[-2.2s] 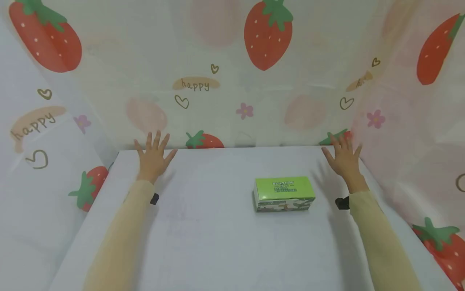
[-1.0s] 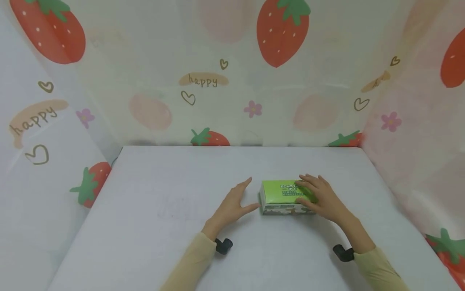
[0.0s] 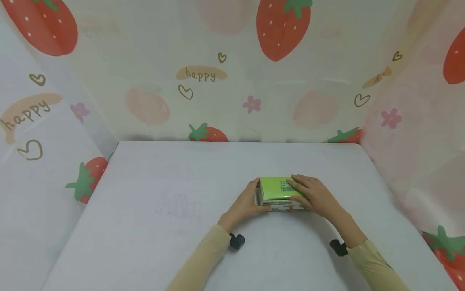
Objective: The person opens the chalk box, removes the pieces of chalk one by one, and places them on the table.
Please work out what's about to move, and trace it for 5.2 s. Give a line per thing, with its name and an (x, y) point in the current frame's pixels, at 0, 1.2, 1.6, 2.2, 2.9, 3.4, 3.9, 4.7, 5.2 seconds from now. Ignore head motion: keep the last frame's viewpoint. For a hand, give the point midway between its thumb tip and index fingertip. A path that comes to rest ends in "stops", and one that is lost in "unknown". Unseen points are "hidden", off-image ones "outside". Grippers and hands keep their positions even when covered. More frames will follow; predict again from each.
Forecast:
right hand: (284, 187) (285, 164) (289, 160) (319, 163) (292, 196) (294, 185) (292, 174) stops

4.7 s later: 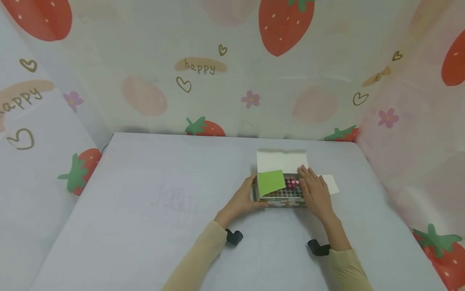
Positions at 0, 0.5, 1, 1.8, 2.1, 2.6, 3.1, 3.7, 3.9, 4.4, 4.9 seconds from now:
left hand: (258, 185) (259, 177) (292, 197) (271, 180) (268, 178) (267, 179) (272, 182) (277, 176) (278, 174) (279, 176) (280, 171)

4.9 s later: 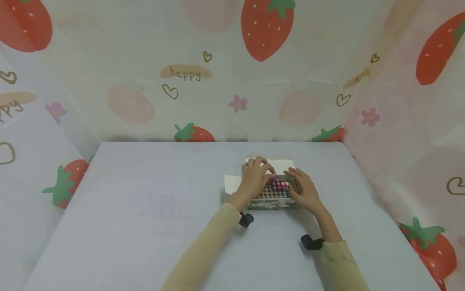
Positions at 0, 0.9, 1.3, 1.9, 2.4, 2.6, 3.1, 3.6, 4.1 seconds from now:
mauve pink chalk stick: (274, 180) (246, 176) (225, 187) (205, 205) (203, 206) (204, 205) (207, 203) stops
left hand: (269, 173) (241, 167) (220, 174) (204, 188) (202, 190) (202, 191) (204, 185) (214, 173) (250, 180)

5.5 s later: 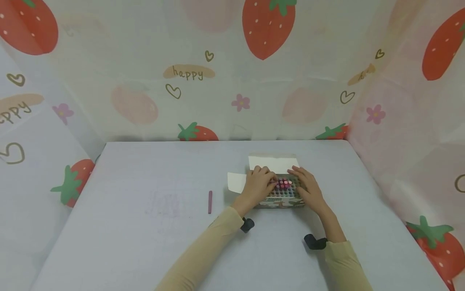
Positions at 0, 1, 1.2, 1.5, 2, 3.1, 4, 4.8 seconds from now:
magenta chalk stick: (277, 184) (277, 180) (273, 178) (266, 173) (250, 172) (206, 201) stops
left hand: (271, 180) (269, 170) (265, 168) (258, 166) (242, 165) (204, 184) (205, 187) (205, 183)

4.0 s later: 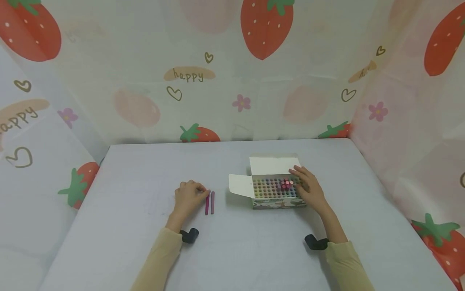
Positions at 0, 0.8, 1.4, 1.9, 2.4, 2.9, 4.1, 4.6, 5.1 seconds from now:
grayish purple chalk stick: hidden hidden hidden hidden hidden hidden (281, 188) (283, 185) (273, 176)
left hand: (207, 188) (207, 184) (230, 176) (260, 187) (269, 186) (274, 185) (273, 184) (275, 177) (266, 168)

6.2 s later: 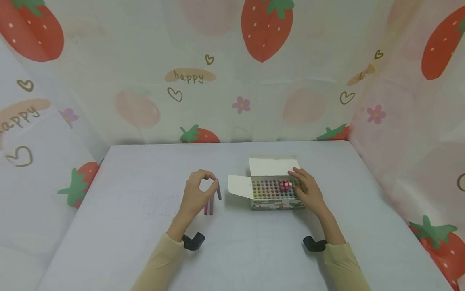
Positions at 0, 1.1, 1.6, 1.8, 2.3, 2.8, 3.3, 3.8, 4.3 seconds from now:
grayish purple chalk stick: (219, 191) (201, 205) stops
left hand: (215, 178) (200, 189) (201, 189) (201, 190) (201, 184) (215, 174) (245, 177) (268, 179) (274, 178)

